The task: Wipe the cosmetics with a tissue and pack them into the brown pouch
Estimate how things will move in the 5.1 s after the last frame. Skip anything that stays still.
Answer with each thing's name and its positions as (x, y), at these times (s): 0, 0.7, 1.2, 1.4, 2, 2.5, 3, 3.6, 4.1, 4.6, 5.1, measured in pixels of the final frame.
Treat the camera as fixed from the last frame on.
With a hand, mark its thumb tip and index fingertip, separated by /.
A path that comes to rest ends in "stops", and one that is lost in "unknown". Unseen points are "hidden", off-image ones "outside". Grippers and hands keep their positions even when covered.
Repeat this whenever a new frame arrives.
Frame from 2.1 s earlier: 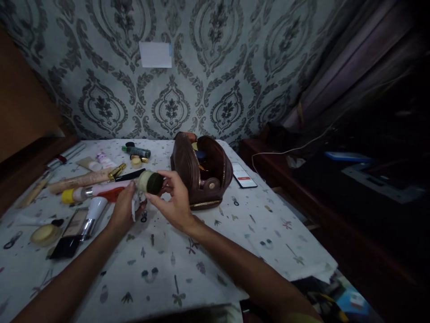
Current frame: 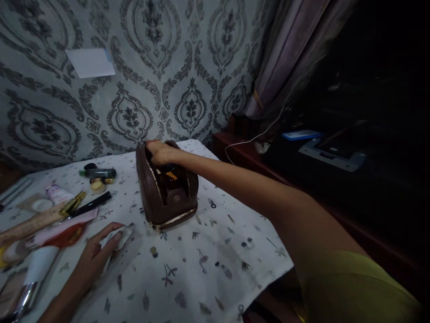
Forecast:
small green jar with dark lid: (159, 174) (176, 192) (172, 180) (169, 164) (161, 151) (162, 151) (160, 151) (161, 150) (164, 151) hidden hidden
left hand: (124, 230)/(124, 230) (123, 230)/(128, 233) (123, 232)/(128, 234) (123, 231)/(128, 234) (124, 233)/(129, 234) (124, 234)/(130, 233) (126, 236)/(131, 233) (127, 237)/(133, 235) (127, 236)/(133, 235) (125, 238)/(130, 237) (130, 241)/(131, 240)
right hand: (157, 164)/(149, 159) (177, 198)/(173, 186) (171, 187)/(169, 174) (168, 169)/(169, 157) (163, 154)/(164, 144) (162, 155)/(165, 146) (160, 154)/(163, 145) (160, 154)/(163, 146) (165, 144)/(161, 145) (98, 172)/(114, 177) outside

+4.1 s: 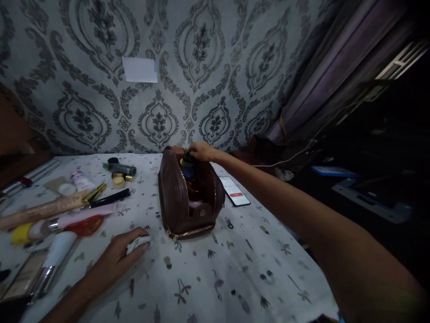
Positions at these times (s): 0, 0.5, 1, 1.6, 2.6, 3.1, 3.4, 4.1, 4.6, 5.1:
foundation bottle with black cap: (24, 281) (24, 281) (24, 281) (4, 318) (80, 205) (129, 199) (128, 204) (126, 205) (130, 204) (122, 227)
crumpled white tissue: (138, 244) (137, 244) (140, 244) (138, 240) (114, 234) (100, 230) (96, 234) (95, 234) (84, 230) (74, 246)
right hand: (190, 154)/(185, 153) (141, 173)/(152, 180) outside outside (66, 197)/(83, 194) (124, 191)/(133, 194) (121, 197)/(132, 198) (128, 193)/(130, 196) (106, 217)/(115, 208) (114, 247)/(118, 239)

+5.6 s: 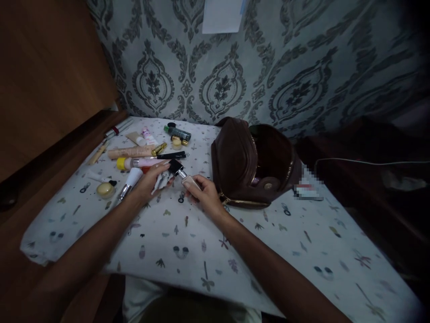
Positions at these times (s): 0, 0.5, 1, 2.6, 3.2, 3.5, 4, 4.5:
foundation bottle with black cap: (185, 178) (187, 180) (188, 182) (186, 188) stops
crumpled white tissue: (161, 179) (165, 179) (168, 181) (174, 182) (181, 176) (181, 174) (178, 178) (179, 178)
left hand: (173, 165)/(176, 163) (178, 172)/(183, 165) (182, 175)/(186, 171) (180, 168)/(186, 168) (185, 176)/(189, 165) (185, 175)/(187, 167) (182, 170)/(186, 171) (183, 171)/(186, 166)
right hand: (184, 182)/(186, 185) (187, 182)/(187, 186) (185, 184)/(186, 186) (183, 187)/(182, 186) (189, 179)/(188, 180) (187, 180)/(186, 179) (187, 181)/(187, 180) (189, 179)/(189, 177)

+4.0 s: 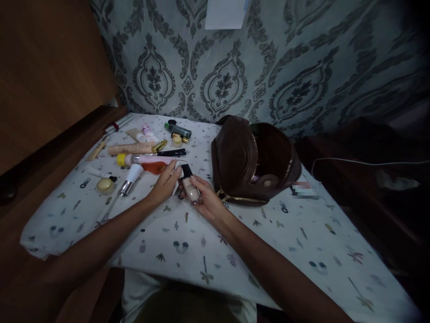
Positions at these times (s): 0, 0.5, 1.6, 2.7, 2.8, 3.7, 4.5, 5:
foundation bottle with black cap: (191, 185) (190, 183) (192, 179) (201, 175) (200, 175) (200, 176) (195, 178) (200, 176)
crumpled white tissue: (179, 174) (180, 175) (187, 177) (200, 190) (198, 186) (200, 189) (187, 177) (198, 190)
left hand: (183, 166)/(186, 168) (184, 168)/(187, 163) (190, 178)/(191, 174) (198, 196)/(209, 194) (196, 193)/(208, 185) (197, 196)/(209, 192) (189, 179)/(196, 168) (197, 196)/(211, 191)
right hand: (188, 177)/(187, 176) (189, 175)/(189, 174) (190, 173)/(191, 172) (201, 167)/(195, 170) (202, 168)/(197, 171) (200, 166)/(197, 173) (196, 170)/(196, 171) (202, 165)/(196, 171)

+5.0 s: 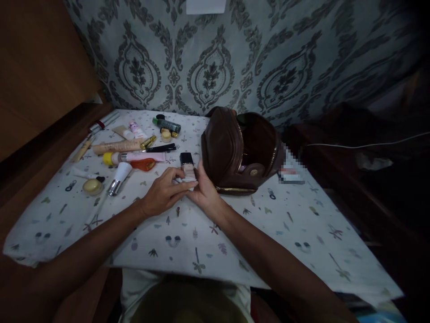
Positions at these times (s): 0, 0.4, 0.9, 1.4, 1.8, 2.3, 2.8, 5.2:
crumpled white tissue: (186, 184) (188, 186) (170, 176) (182, 181) (179, 191) (178, 190) (173, 192) (179, 192)
left hand: (186, 190)/(199, 184) (186, 188)/(194, 182) (172, 166)/(174, 155) (191, 190)/(189, 161) (185, 182)/(188, 163) (187, 179)/(187, 164) (188, 188)/(186, 176) (190, 187)/(186, 181)
right hand: (191, 158)/(185, 165) (189, 162)/(186, 166) (182, 165)/(182, 168) (191, 161)/(189, 163) (193, 158)/(189, 159) (190, 162)/(188, 159) (187, 179)/(192, 165) (228, 132)/(227, 125)

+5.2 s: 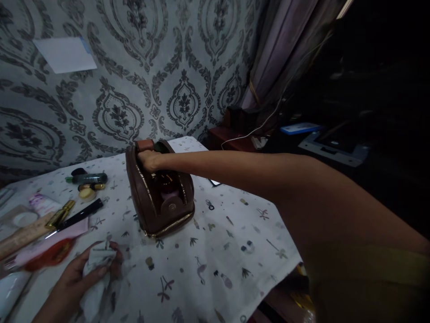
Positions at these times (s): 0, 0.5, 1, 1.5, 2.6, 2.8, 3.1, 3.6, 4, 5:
right hand: (145, 168)/(138, 165) (155, 173)/(143, 167) (150, 167)/(139, 163) (148, 167)/(139, 165) (150, 172)/(137, 168) (154, 172)/(141, 168) (156, 171)/(146, 164) (159, 167)/(146, 158) (152, 164)/(146, 160) (147, 163)/(138, 157)

